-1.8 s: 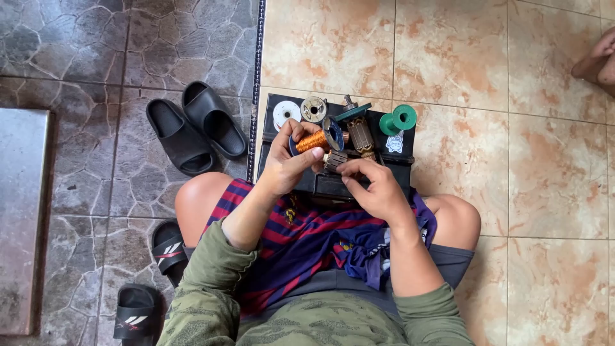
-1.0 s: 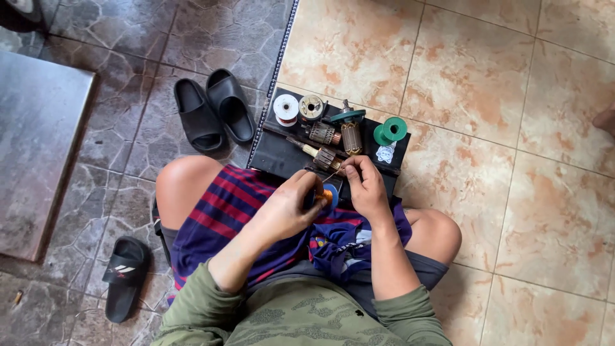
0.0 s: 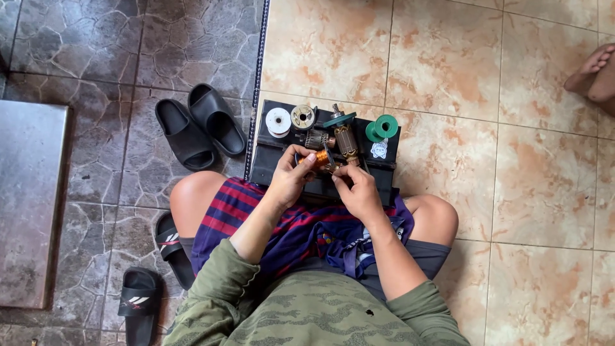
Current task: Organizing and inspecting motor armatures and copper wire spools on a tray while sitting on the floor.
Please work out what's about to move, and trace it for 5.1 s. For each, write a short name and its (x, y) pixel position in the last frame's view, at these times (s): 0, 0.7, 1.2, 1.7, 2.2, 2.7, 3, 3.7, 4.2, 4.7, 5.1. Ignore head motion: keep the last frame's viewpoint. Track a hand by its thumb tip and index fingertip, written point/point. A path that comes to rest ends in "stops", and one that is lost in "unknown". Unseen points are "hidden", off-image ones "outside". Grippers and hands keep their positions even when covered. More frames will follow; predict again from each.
blue spool of copper wire: (316, 159) (303, 160) (295, 164) (323, 217) (320, 218) (318, 215) (318, 213) (316, 235) (312, 236) (310, 235) (310, 230)
left hand: (313, 155)/(309, 155) (300, 157)/(295, 156) (292, 159)/(288, 157) (327, 215)/(326, 203) (322, 218)/(323, 207) (320, 213)/(324, 198) (324, 197)/(326, 200) (324, 220)/(320, 225) (320, 221)/(316, 226) (318, 220)/(314, 225) (316, 216)/(313, 221)
right hand: (335, 176)/(335, 173) (326, 161)/(323, 159) (326, 174)/(322, 171) (338, 166)/(337, 162) (338, 173)/(336, 171) (337, 166)/(335, 166) (326, 164)/(324, 161) (320, 179)/(320, 158) (317, 173)/(315, 172) (322, 175)/(318, 172) (313, 169)/(311, 167)

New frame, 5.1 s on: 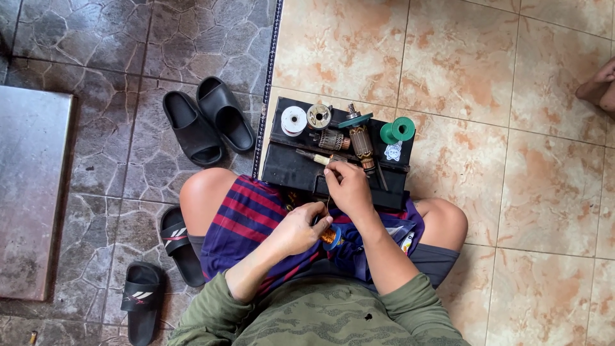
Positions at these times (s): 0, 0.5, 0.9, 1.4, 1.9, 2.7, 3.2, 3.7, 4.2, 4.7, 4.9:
blue spool of copper wire: (325, 233) (332, 237) (337, 244) (339, 246) (337, 245) (335, 247) (311, 196) (313, 188) (314, 166) (332, 201) (329, 171)
left hand: (332, 219)/(328, 224) (339, 224)/(335, 228) (344, 231)/(339, 235) (346, 233)/(341, 236) (344, 231)/(338, 235) (341, 234)/(335, 238) (320, 195)/(313, 196) (316, 185)/(311, 186) (300, 162)/(301, 151) (343, 183)/(325, 185) (327, 175)/(315, 165)
right hand: (328, 170)/(326, 168) (346, 177)/(343, 176) (361, 172)/(359, 170) (355, 171)/(355, 170) (343, 157)/(339, 157) (371, 174)/(366, 170) (366, 209)/(364, 199) (371, 215)/(370, 216) (362, 213)/(360, 218) (366, 185)/(361, 190) (345, 197)/(342, 201)

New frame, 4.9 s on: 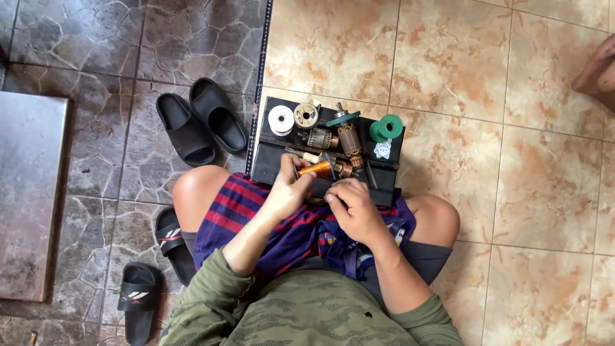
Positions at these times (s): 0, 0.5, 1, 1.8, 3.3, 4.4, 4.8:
blue spool of copper wire: (315, 170) (317, 161) (312, 154) (307, 150) (306, 157) (303, 161) (300, 160)
left hand: (313, 174)/(302, 164) (320, 172)/(311, 162) (320, 158)/(299, 157) (315, 154)/(294, 152) (312, 161)/(290, 158) (310, 165)/(288, 161) (308, 165)/(286, 161)
right hand: (331, 196)/(328, 200) (331, 173)/(325, 170) (336, 170)/(333, 163) (329, 150)/(325, 146) (340, 166)/(346, 170) (339, 160)/(337, 157) (344, 157)/(338, 156)

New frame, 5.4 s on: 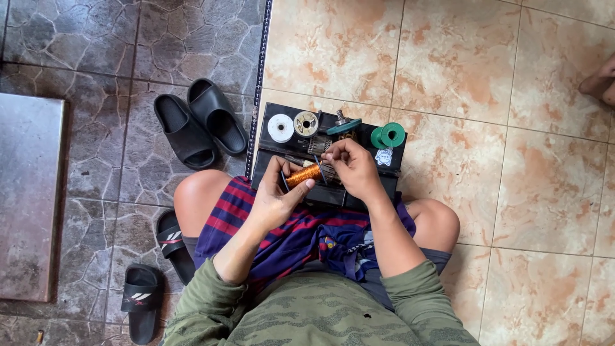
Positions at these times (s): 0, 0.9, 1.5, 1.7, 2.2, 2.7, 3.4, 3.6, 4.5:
blue spool of copper wire: (304, 176) (325, 204) (318, 156) (324, 161) (309, 160) (295, 156) (326, 156) stops
left hand: (312, 181)/(289, 174) (331, 199)/(322, 193) (316, 153)/(313, 150) (324, 159)/(320, 154) (307, 160)/(305, 154) (286, 153)/(290, 152) (334, 165)/(314, 152) stops
right hand: (327, 156)/(332, 160) (339, 175)/(337, 174) (339, 179)/(339, 175) (342, 176)/(346, 176) (339, 163)/(338, 163) (332, 186)/(339, 184) (338, 179)/(334, 177) (340, 180)/(342, 178) (345, 172)/(347, 174)

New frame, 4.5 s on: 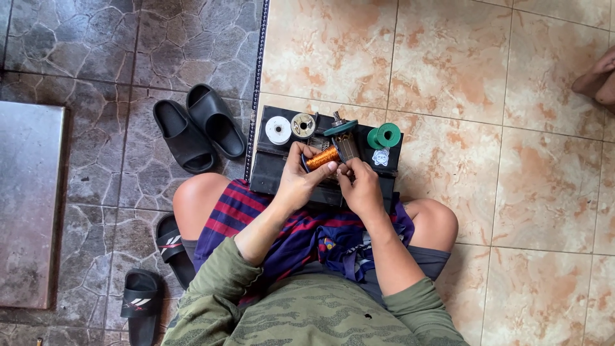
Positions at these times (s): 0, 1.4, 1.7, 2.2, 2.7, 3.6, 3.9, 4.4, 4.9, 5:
blue spool of copper wire: (322, 158) (313, 168) (322, 148) (323, 156) (315, 156) (343, 138) (328, 138) (326, 133) (296, 137) (296, 137)
left hand: (334, 165)/(313, 157) (312, 159)/(314, 164) (326, 147)/(307, 143) (329, 164)/(306, 151) (325, 162)/(300, 150) (347, 150)/(332, 130) (335, 147)/(315, 132) (334, 147)/(316, 126) (301, 146)/(286, 128) (301, 146)/(286, 128)
right hand: (342, 172)/(344, 174) (341, 181)/(340, 185) (331, 178)/(329, 180) (339, 172)/(341, 176) (325, 161)/(329, 164) (338, 179)/(338, 175) (336, 179)/(335, 177) (338, 165)/(335, 164) (319, 162)/(317, 162) (314, 161)/(313, 162)

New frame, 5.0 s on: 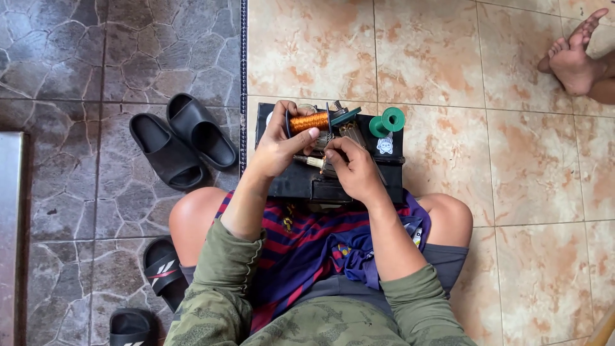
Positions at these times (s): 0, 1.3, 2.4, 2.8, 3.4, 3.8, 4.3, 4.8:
blue spool of copper wire: (308, 122) (325, 133) (320, 123) (325, 127) (321, 126) (307, 118) (317, 125) (311, 119)
left hand: (315, 132)/(296, 113) (331, 129)/(313, 124) (331, 132)/(303, 117) (334, 135)/(307, 120) (334, 135)/(305, 120) (322, 124)/(294, 114) (326, 133)/(298, 118) (326, 127)/(296, 116)
right hand: (328, 148)/(326, 151) (341, 153)/(333, 157) (348, 171)/(344, 162) (348, 166)/(354, 172) (340, 150)/(348, 152) (336, 173)/(343, 159) (336, 155)/(346, 158) (345, 172)/(356, 166)

